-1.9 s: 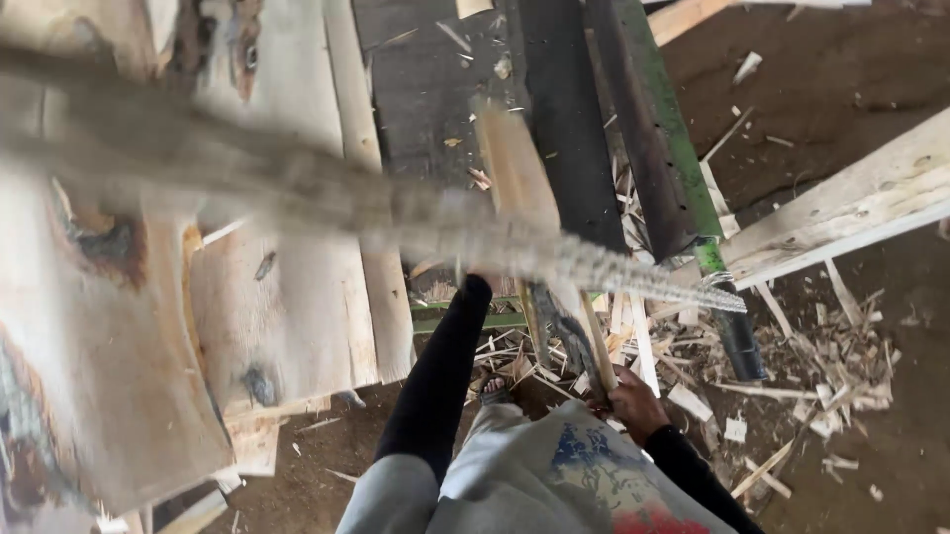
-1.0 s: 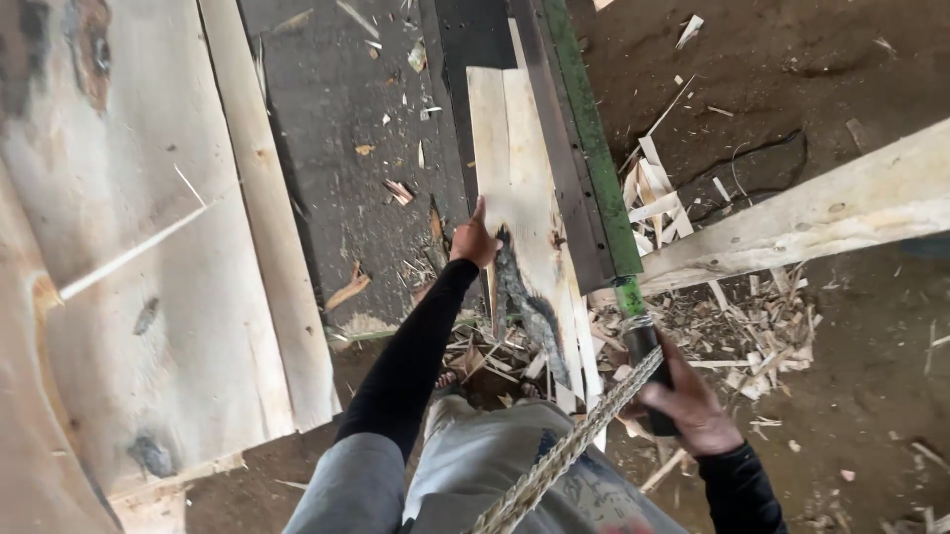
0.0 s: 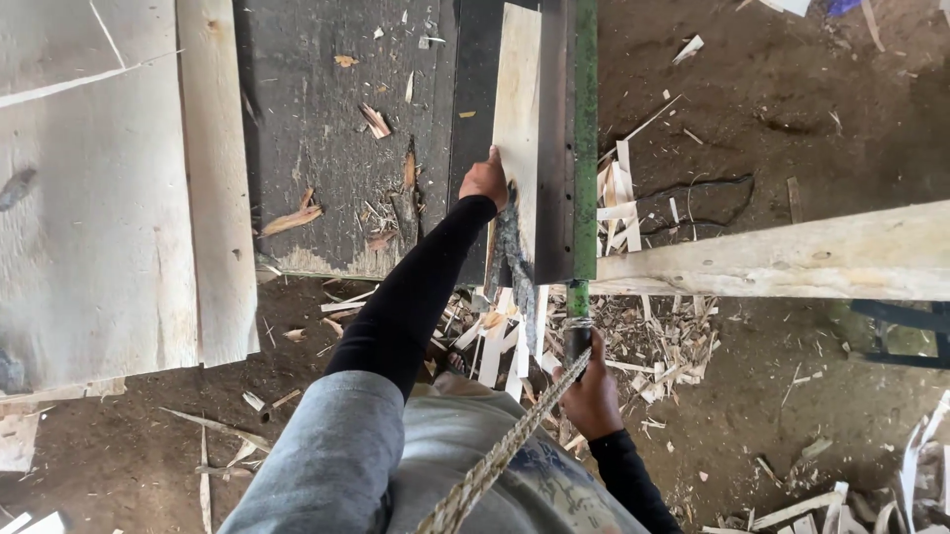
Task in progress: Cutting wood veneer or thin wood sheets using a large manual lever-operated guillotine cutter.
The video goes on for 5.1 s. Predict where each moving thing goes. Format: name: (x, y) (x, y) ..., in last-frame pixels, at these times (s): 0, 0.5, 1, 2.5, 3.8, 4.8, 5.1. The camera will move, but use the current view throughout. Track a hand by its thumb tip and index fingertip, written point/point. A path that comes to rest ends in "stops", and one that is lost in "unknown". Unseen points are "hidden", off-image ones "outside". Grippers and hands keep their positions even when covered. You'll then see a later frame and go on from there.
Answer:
green guillotine blade lever with black handle: (574, 163) (588, 167) (579, 184) (620, 162) (619, 125) stops
wide veneer strip with gray bark patch: (518, 171) (523, 169) (507, 159) (459, 180) (443, 253) hidden hidden
left hand: (498, 160)/(493, 151) (500, 179)/(495, 146) (495, 200)/(481, 160) (453, 194)/(456, 195) (439, 297)/(442, 292) (154, 336)/(160, 302) (381, 385)/(387, 368)
right hand: (558, 367)/(588, 326) (571, 370)/(594, 335) (561, 370)/(578, 337) (607, 377)/(620, 341) (516, 352)/(516, 331) (384, 363)/(381, 358) (453, 360)/(455, 353)

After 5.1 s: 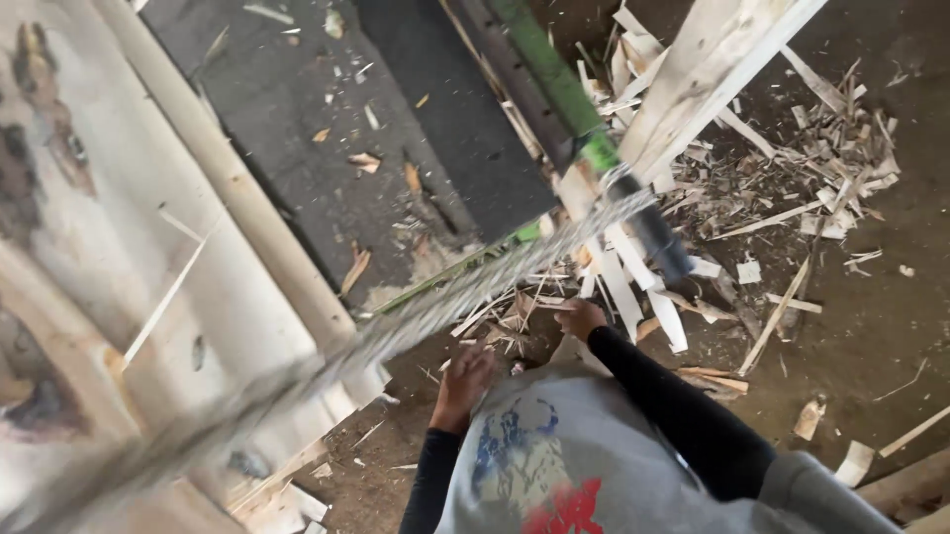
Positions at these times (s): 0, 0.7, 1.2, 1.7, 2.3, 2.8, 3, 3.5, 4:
green guillotine blade lever with black handle: (546, 77) (546, 77) (546, 77) (546, 77) (546, 77) (546, 77) (546, 77) (522, 20) (515, 50)
narrow veneer strip with dark notched end: hidden (535, 142) (534, 158) (542, 124) (555, 53) outside (415, 39) (488, 153) (496, 135)
right hand: (562, 313)/(562, 307) (566, 251)/(574, 226) (557, 260)/(573, 233) (560, 224)/(562, 229) (618, 171)/(613, 172) (575, 138)/(568, 111) (565, 171)/(557, 135) (641, 244)/(641, 189) (630, 261)/(631, 202)

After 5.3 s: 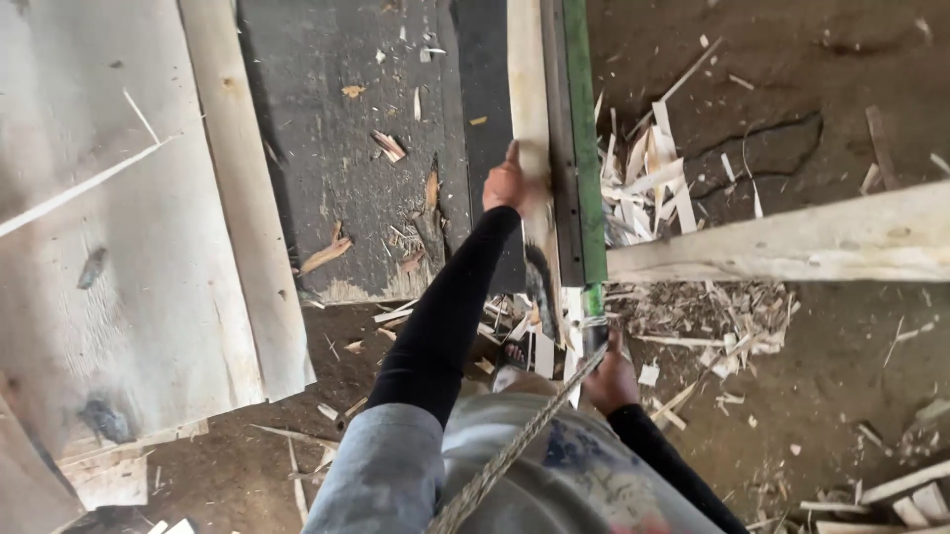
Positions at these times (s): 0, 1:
green guillotine blade lever with black handle: (580, 171) (616, 166)
narrow veneer strip with dark notched end: (533, 163) (479, 187)
left hand: (523, 183)/(506, 143) (494, 221)/(458, 186)
right hand: (582, 363)/(607, 328) (627, 377)/(644, 341)

